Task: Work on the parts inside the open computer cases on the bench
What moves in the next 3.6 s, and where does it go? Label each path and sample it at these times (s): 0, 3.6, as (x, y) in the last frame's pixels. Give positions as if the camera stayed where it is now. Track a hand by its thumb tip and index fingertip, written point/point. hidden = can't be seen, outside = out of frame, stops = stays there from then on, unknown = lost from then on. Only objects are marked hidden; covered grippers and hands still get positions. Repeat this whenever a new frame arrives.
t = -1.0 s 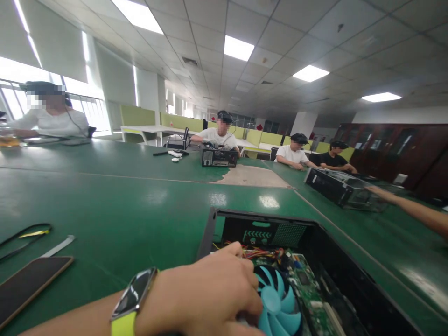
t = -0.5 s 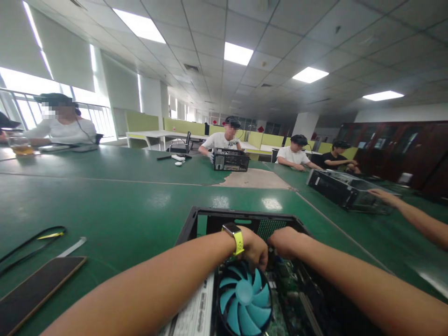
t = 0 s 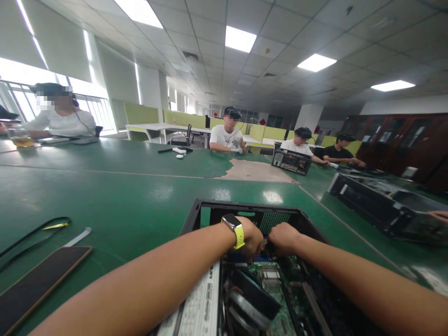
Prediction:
black computer case with blue fan: (259, 275) (288, 160)
left hand: (245, 267)/(250, 267) (215, 227)/(205, 240)

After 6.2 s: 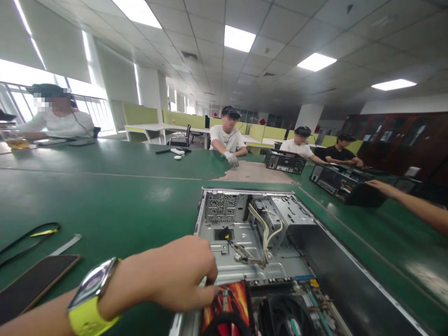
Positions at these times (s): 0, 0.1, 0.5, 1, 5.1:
silver computer case with red graphics card: (273, 266) (265, 266) (263, 267) (263, 271) (230, 166)
black computer case with yellow-labelled power supply: (344, 185) (344, 185) (344, 185) hidden (318, 250)
left hand: (216, 286)/(206, 290) (243, 271)/(236, 269) (244, 296)/(247, 283) (246, 310)/(244, 286) (257, 223)/(260, 216)

